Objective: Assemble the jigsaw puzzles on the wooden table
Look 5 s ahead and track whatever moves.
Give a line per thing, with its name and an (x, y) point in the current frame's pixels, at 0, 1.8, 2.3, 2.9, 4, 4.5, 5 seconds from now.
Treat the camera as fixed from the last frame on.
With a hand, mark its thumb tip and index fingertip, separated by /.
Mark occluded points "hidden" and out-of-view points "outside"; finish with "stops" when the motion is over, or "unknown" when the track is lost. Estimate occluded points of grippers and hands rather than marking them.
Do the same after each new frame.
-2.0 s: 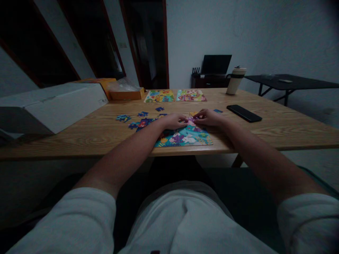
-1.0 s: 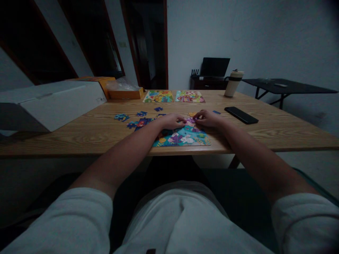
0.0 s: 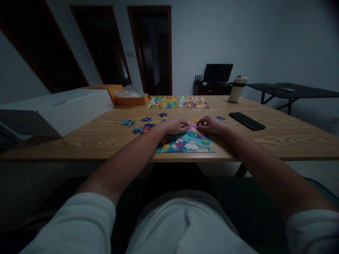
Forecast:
blue and lilac puzzle piece: hidden (196, 117) (195, 116) (190, 122) stops
left hand: (188, 129)/(190, 126) (197, 115)/(197, 114) (193, 119)/(194, 115) (188, 121)/(189, 118) (185, 122)/(190, 120) (179, 115)/(181, 113) (169, 127)/(170, 122)

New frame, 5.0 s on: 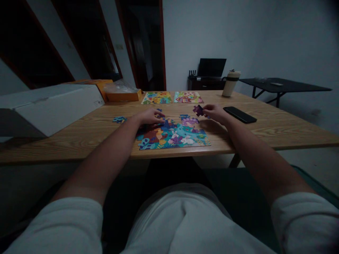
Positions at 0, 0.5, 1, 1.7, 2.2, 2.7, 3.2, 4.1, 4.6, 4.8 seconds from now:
purple puzzle piece: (198, 110) (197, 124) (197, 125) (198, 126) stops
blue patterned puzzle piece: hidden hidden hidden hidden (206, 114) (202, 115) (192, 115) (191, 117) (192, 117) (194, 115)
right hand: (201, 111)/(200, 113) (199, 123)/(195, 120) (195, 123)/(196, 121) (195, 126)/(195, 124) (207, 118)/(210, 116) (202, 119)/(204, 113) (193, 117)/(192, 116) (193, 119)/(187, 118) (194, 120)/(188, 118) (195, 119)/(191, 112)

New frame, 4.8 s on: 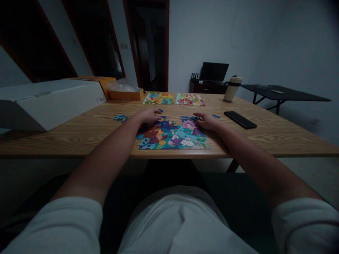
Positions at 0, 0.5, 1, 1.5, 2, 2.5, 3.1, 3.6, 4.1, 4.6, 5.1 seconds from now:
blue patterned puzzle piece: (195, 118) (194, 120) (194, 118) (209, 121) stops
dark blue and teal puzzle piece: hidden hidden hidden (168, 117) (171, 118) (176, 117) (183, 122) (178, 123) stops
left hand: (161, 119)/(162, 114) (160, 119)/(162, 116) (159, 119)/(162, 115) (167, 120)/(170, 117) (164, 120)/(168, 118) (168, 120)/(172, 117) (172, 123)/(174, 120) (171, 127)/(178, 127) stops
right hand: (196, 122)/(192, 115) (196, 123)/(193, 115) (195, 121)/(195, 113) (173, 120)/(172, 116) (175, 120)/(173, 118) (174, 121)/(172, 115) (182, 126)/(178, 122) (182, 125)/(177, 125) (183, 124)/(178, 124) (181, 124)/(178, 122) (182, 126)/(182, 125)

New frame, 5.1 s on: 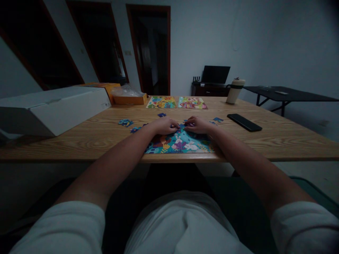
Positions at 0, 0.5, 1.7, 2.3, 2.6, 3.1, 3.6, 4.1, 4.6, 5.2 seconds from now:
blue patterned puzzle piece: (213, 123) (213, 123) (205, 120) (186, 119) (182, 119) (184, 120) (189, 114) (196, 116) (199, 119) (216, 122)
dark blue and teal puzzle piece: (182, 126) (202, 105) hidden hidden hidden hidden hidden hidden hidden hidden
left hand: (177, 131)/(180, 130) (175, 128)/(175, 126) (171, 125)/(172, 123) (177, 124)/(180, 119) (180, 121)/(182, 116) (181, 122)/(183, 118) (179, 120)/(179, 119) (172, 119)/(173, 118) (172, 119)/(173, 119) (149, 115)/(149, 115)
right hand: (185, 129)/(185, 128) (204, 110)/(204, 104) (206, 127)/(208, 123) (187, 119)/(191, 116) (183, 121)/(188, 119) (185, 121)/(183, 118) (190, 110)/(191, 109) (199, 116)/(201, 116) (199, 116)/(198, 115) (213, 118)/(215, 119)

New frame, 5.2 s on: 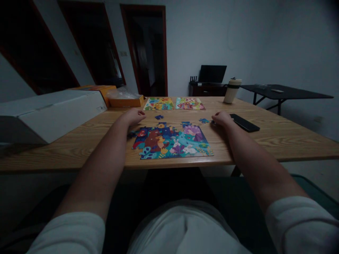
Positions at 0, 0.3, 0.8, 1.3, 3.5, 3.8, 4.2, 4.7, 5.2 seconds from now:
blue puzzle piece: (204, 121) (202, 120) (197, 115) (203, 116) (203, 120) (204, 120) stops
navy and turquoise puzzle piece: (131, 135) (131, 135) (131, 135) (131, 135) (112, 161) (146, 131) (179, 127) (179, 129) (177, 132)
left hand: (146, 118)/(146, 118) (153, 121)/(153, 120) (141, 111)/(139, 110) (125, 130)/(124, 126) (107, 170)/(117, 160) (148, 135)/(150, 132) (182, 130)/(178, 127) (177, 133)/(176, 130) (175, 128)/(175, 128)
right hand: (211, 119)/(213, 120) (199, 124)/(204, 124) (197, 119)/(198, 112) (200, 121)/(203, 112) (202, 119)/(203, 116) (199, 116)/(198, 115) (192, 123)/(190, 123) (185, 131)/(181, 128) (186, 133)/(181, 131)

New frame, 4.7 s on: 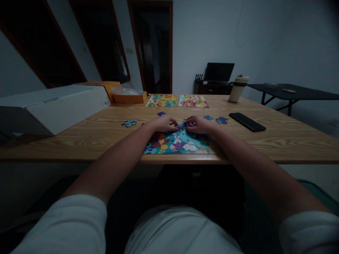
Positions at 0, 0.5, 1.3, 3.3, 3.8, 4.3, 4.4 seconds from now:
right hand: (186, 129)/(183, 126) (188, 131)/(183, 128) (188, 131)/(184, 128) (203, 112)/(201, 111) (202, 114)/(200, 113) (200, 117)/(199, 116) (200, 117)/(199, 117)

